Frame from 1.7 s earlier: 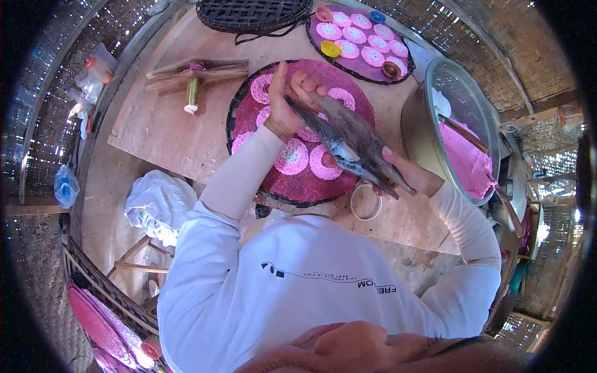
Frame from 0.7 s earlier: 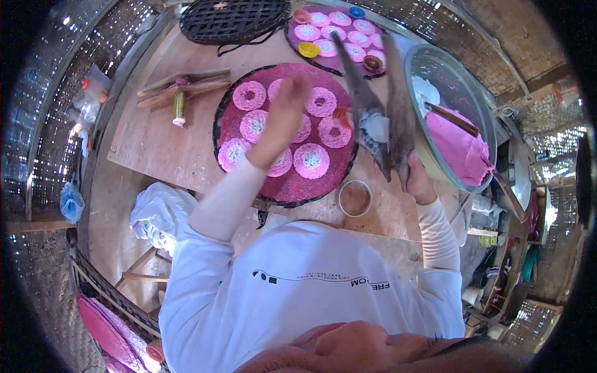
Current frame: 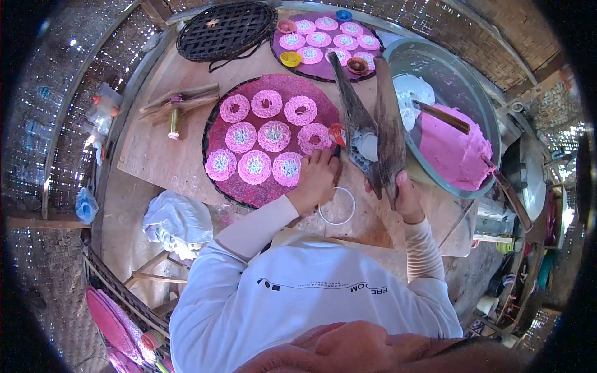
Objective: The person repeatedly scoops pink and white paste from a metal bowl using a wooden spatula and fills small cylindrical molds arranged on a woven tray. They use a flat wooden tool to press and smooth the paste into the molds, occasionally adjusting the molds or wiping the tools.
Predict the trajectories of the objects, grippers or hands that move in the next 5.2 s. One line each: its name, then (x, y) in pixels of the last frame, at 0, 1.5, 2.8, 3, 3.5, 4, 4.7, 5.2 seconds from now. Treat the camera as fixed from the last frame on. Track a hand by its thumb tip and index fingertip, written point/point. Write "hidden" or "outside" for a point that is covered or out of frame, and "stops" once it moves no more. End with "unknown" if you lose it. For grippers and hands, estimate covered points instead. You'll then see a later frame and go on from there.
dark wooden dough press: (373, 138) (249, 157) (287, 133) (276, 121) (338, 60) (343, 80) (362, 125) (342, 163)
woven tray of pink dough rounds: (272, 141) (256, 139) (256, 139) (256, 139) (256, 139) (266, 144) stops
left hand: (333, 179)/(332, 164) (180, 135)/(191, 148) (221, 104)/(228, 116) (201, 87)/(215, 100) (198, 174)/(184, 169) (206, 165)/(204, 164) (204, 121)/(211, 120) (240, 72)/(232, 67)
right hand: (402, 172)/(372, 175) (283, 147)/(298, 172) (314, 125)/(332, 151) (320, 121)/(327, 141) (339, 101)/(332, 95) (344, 119)/(334, 114) (351, 168)/(343, 159) (334, 224)/(327, 203)

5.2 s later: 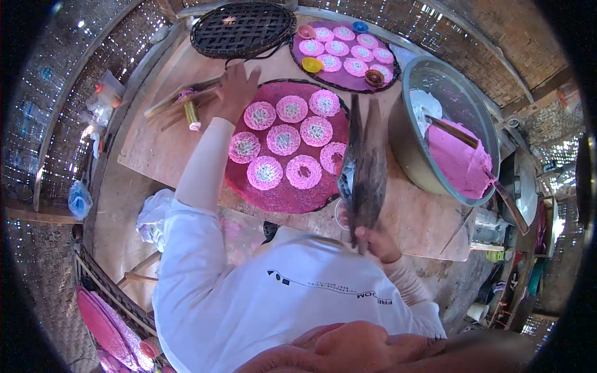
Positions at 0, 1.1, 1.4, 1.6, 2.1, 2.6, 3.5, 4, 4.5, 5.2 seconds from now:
dark wooden dough press: (364, 170) (304, 151) (304, 151) (309, 133) (339, 138) (338, 117) (405, 205) hidden hidden hidden
small pink plastic cup: outside outside outside outside outside outside outside outside outside (152, 372)
small red plastic cup: hidden hidden hidden hidden hidden hidden hidden hidden outside (180, 327)
left hand: (263, 72)/(252, 66) (244, 110)/(245, 125) (243, 111)/(246, 126) (244, 83)/(249, 101) (287, 89)/(287, 103) (273, 52)/(299, 62) (225, 145)/(216, 131) (178, 178)/(162, 165) (149, 339)/(133, 358) (143, 358)/outside
right hand: (356, 227)/(347, 208) (338, 144)/(350, 175) (338, 143)/(351, 172) (355, 131)/(353, 161) (368, 136)/(384, 169) (381, 158)/(375, 141) (405, 231)/(430, 220) (309, 178)/(315, 168) (220, 205)/(217, 202) (243, 212)/(241, 209)

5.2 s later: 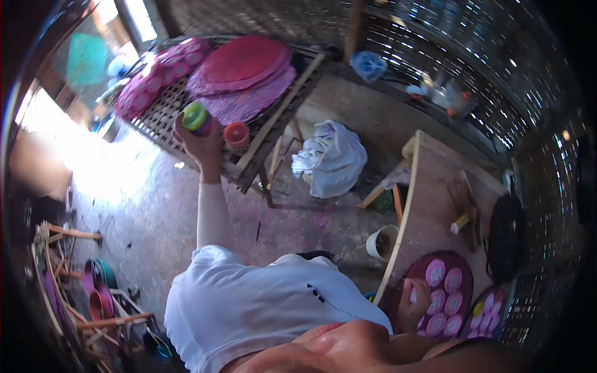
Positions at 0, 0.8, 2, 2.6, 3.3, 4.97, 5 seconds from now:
woven tray of pink dough rounds: (438, 297) (438, 297) (438, 297) (438, 297) (438, 297) (449, 295) (455, 296)
small green plastic cup: (194, 115) (425, 290) (465, 301) (435, 338) (446, 339) (461, 343) (466, 344)
small yellow plastic cup: (196, 120) (438, 286) (489, 300) (489, 300) (489, 300) (497, 302) (502, 304)
small blue plastic cup: (199, 125) (422, 279) (452, 251) (452, 251) (452, 251) (483, 243) (488, 245)
small pink plastic cup: (201, 129) (422, 275) (438, 239) (442, 266) (405, 308) (424, 295) (431, 297)
small red plastic cup: (297, 210) (430, 273) (429, 239) (432, 263) (428, 244) (428, 220) (428, 220)
left hand: (220, 121)/(188, 114) (436, 267)/(438, 266) (434, 220)/(439, 237) (441, 245)/(440, 262) (437, 232)/(433, 238) (458, 235)/(464, 232) (464, 235)/(470, 235)
right hand: (407, 282)/(409, 281) (426, 287)/(431, 278) (469, 305)/(471, 304) (440, 344)/(439, 345) (409, 311)/(412, 308) (428, 355)/(424, 355) (435, 357)/(429, 358)

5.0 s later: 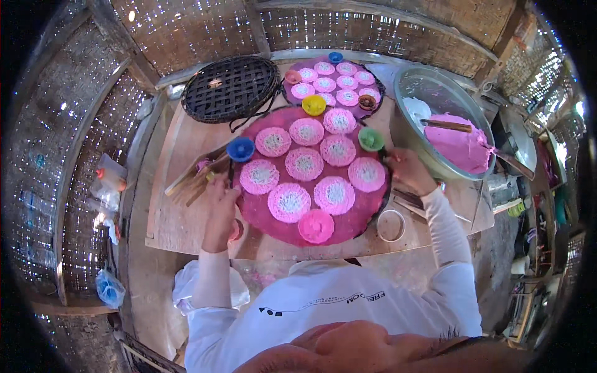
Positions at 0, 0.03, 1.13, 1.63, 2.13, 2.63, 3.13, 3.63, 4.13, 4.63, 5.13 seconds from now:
woven tray of pink dough rounds: (310, 173) (311, 167) (333, 89) (334, 83) stops
black woven lattice tray: (230, 89) (230, 89) (230, 89) (228, 89) (228, 87) (299, 177) (318, 192) (317, 193) (309, 199) (319, 196) (319, 196)
round pink mesh mat: outside outside outside outside outside outside outside outside outside outside (236, 231)
small green plastic cup: (370, 139) (372, 132) (367, 66) stops
small yellow plastic cup: (313, 104) (315, 98) (327, 51) stops
small blue plastic cup: (241, 149) (241, 142) (288, 78) (290, 77) stops
small pink plastic cup: (315, 226) (317, 219) (350, 113) (350, 110) (350, 107) stops
left hand: (237, 190)/(234, 176) (235, 183)/(234, 168) (292, 91)/(295, 90) (311, 138)/(307, 132) (230, 223)/(223, 216) (202, 222)/(195, 214) (222, 243)/(212, 233) (184, 359)/(164, 368) outside outside (300, 276)/(272, 251)
right hand: (385, 162)/(386, 164) (388, 154)/(389, 157) (384, 73)/(385, 75) (263, 79)/(265, 79) (238, 88)/(235, 77) (350, 202)/(339, 178) (357, 222)/(350, 205) (328, 223)/(318, 216) (292, 233)/(284, 230) (250, 258)/(238, 250) (290, 203)/(285, 166)

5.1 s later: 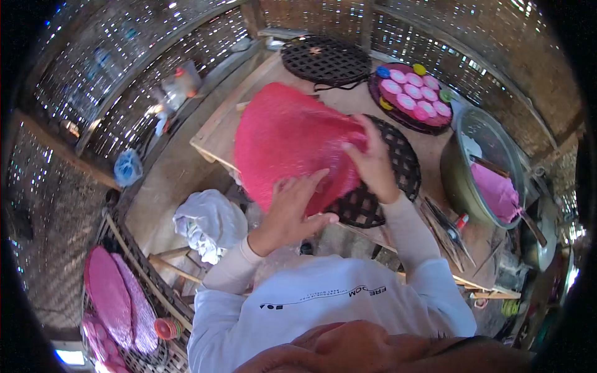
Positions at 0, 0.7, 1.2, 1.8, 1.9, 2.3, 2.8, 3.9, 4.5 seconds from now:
pale wooden press plunger: (282, 97) (282, 97) (282, 97) (279, 84) (278, 86) (327, 122) (345, 127) (346, 145) (345, 149)
wooden press base with brass barrel: (286, 112) (286, 112) (282, 113) (280, 103) (282, 110) (316, 143) (338, 148) (335, 157) (332, 159)
round pink mesh mat: (294, 145) (364, 170) stops
white plastic ring mold: (410, 229) (410, 229) (408, 228) (354, 179) (340, 174) stops
left hand: (325, 207)/(315, 171) (280, 129)/(277, 125) (282, 112)/(279, 121) (286, 111)/(284, 112) (289, 118)/(289, 117) (338, 156)/(336, 136) (288, 88)/(300, 95) (296, 112)/(297, 126) (289, 113)/(304, 120)
right hand: (347, 146)/(357, 117) (411, 175)/(421, 150) (403, 246)/(407, 239) (367, 197)/(365, 193) (356, 187)/(351, 182) (361, 156)/(354, 158) (375, 141)/(366, 168) (368, 154)/(391, 176) (368, 160)/(391, 183)

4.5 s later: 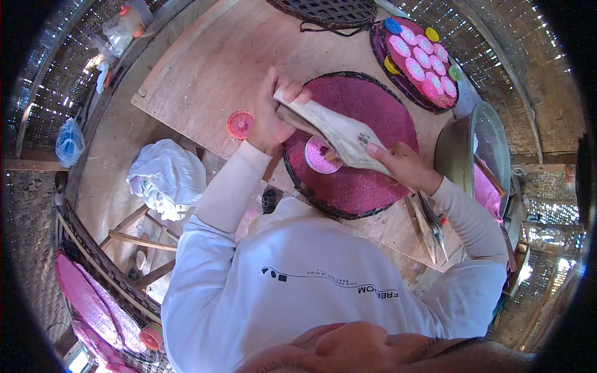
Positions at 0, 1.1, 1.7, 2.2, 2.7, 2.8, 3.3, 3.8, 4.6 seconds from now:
pale wooden press plunger: (343, 135) (264, 101) (385, 177) (474, 225) (505, 210) (506, 211) (525, 173) (508, 158) (491, 158)
wooden press base with brass barrel: (322, 142) (253, 135) (334, 132) (379, 198) (455, 234) (475, 244) (514, 219) (505, 203) (479, 192)
white plastic ring mold: (324, 154) (357, 174) (350, 184) stops
long wooden spatula with pink paste: (507, 243) (507, 243) (507, 243) (507, 243) (507, 243) (507, 243) (501, 229) (521, 222) (510, 236)
left hand: (263, 67)/(286, 80) (282, 120)/(279, 106) (372, 186)/(380, 164) (358, 208)/(377, 189) (457, 238)/(464, 214) (489, 227)/(492, 199) (521, 192)/(525, 165) (502, 164)/(513, 156) (480, 165)/(487, 148)
right hand: (369, 149)/(387, 175) (345, 196)/(368, 150) (483, 136)/(469, 108) (435, 210)/(464, 195) (532, 229)/(530, 226) (517, 202)/(513, 199) (499, 223)/(498, 225) (516, 213)/(515, 215) (499, 229)/(499, 227)

